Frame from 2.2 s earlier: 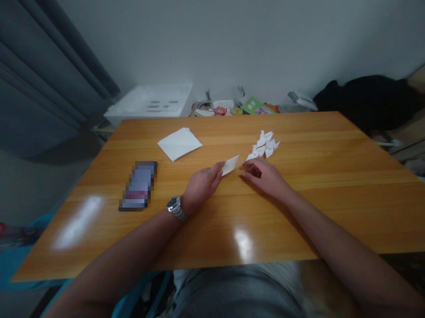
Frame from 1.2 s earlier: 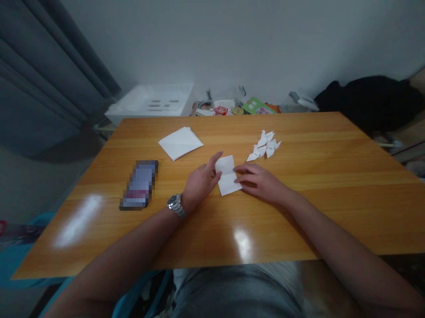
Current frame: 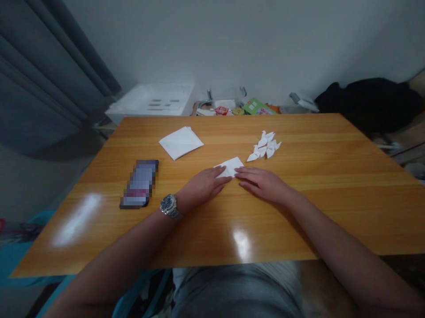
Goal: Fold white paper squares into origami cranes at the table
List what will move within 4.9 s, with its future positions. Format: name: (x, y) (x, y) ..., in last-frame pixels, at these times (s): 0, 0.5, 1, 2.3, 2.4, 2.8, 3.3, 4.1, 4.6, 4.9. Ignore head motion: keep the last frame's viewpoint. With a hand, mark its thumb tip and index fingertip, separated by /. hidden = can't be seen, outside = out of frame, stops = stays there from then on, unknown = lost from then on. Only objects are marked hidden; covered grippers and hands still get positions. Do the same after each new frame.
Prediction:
left hand: (224, 186)/(231, 179) (224, 186)/(230, 180) (230, 184)/(226, 180) (230, 183)/(226, 181) (229, 182)/(225, 180) (228, 181)/(226, 179) (233, 194)/(238, 184) (236, 196)/(238, 188) (235, 198)/(241, 186) (236, 199)/(242, 186)
right hand: (242, 183)/(234, 178) (247, 181)/(238, 176) (246, 184)/(239, 183) (243, 179)/(240, 181) (243, 180)/(239, 179) (245, 180)/(241, 182) (246, 172)/(243, 174) (242, 170)/(242, 171) stops

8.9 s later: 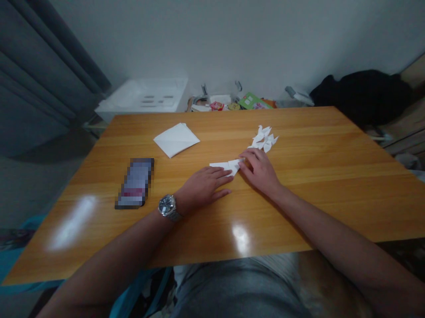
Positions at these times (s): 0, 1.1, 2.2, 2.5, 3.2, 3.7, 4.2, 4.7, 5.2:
right hand: (243, 162)/(238, 159) (238, 181)/(234, 178) (247, 169)/(240, 163) (251, 164)/(245, 158) (241, 189)/(231, 173) (246, 171)/(238, 160) (247, 169)/(240, 159) (240, 182)/(230, 168) (243, 177)/(236, 161)

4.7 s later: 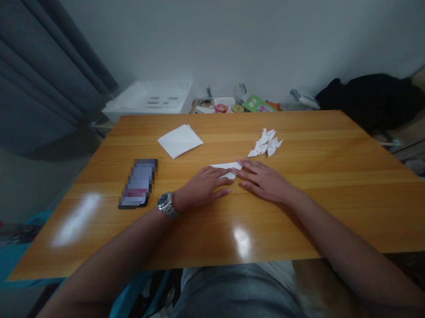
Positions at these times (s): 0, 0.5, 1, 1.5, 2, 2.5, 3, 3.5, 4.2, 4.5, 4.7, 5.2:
left hand: (230, 193)/(234, 184) (230, 192)/(234, 183) (232, 193)/(234, 182) (232, 189)/(235, 175) (226, 181)/(226, 170) (226, 181)/(228, 173) (226, 181)/(228, 174) (226, 178)/(228, 175) (228, 177)/(228, 176) (224, 172)/(225, 171) (223, 169)/(221, 166) (224, 174)/(223, 169)
right hand: (243, 185)/(233, 171) (246, 180)/(240, 164) (246, 179)/(242, 161) (246, 178)/(242, 162) (243, 184)/(236, 179) (242, 182)/(235, 179) (243, 179)/(239, 182) (242, 179)/(239, 181) (241, 178)/(237, 166) (243, 173)/(241, 172) stops

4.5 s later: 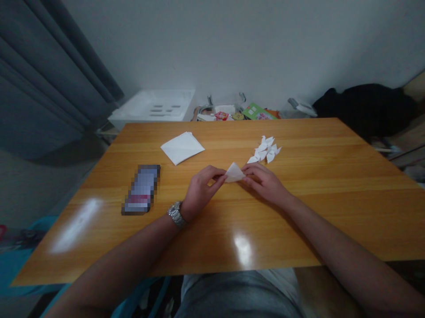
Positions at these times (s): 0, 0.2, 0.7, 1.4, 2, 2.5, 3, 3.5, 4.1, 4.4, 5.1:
left hand: (226, 178)/(226, 176) (224, 175)/(222, 172) (225, 180)/(224, 175) (229, 190)/(232, 181) (233, 194)/(232, 176) (227, 193)/(231, 176) (223, 188)/(225, 172) (222, 185)/(220, 168) (222, 183)/(220, 166) (223, 185)/(220, 166) (228, 186)/(230, 175)
right hand: (244, 179)/(242, 178) (245, 177)/(243, 178) (245, 177)/(241, 176) (244, 179)/(240, 178) (241, 184)/(234, 178) (237, 195)/(228, 183) (236, 198)/(227, 183) (234, 199)/(227, 182) (234, 196)/(228, 183) (234, 194)/(228, 183) (237, 188)/(228, 181)

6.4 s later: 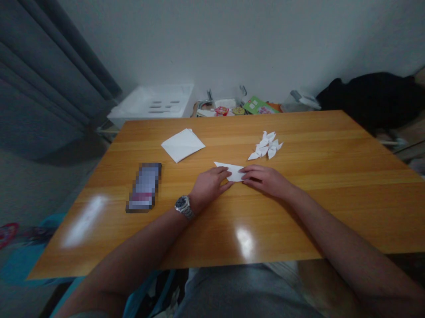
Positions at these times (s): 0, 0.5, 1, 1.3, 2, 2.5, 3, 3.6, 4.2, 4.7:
right hand: (245, 182)/(242, 183) (248, 180)/(244, 181) (247, 178)/(244, 180) (247, 177)/(243, 179) (246, 177)/(243, 178) (244, 175)/(242, 176) (243, 175)/(241, 177) (244, 176)/(242, 178) (245, 175)/(242, 177) (244, 172)/(243, 173)

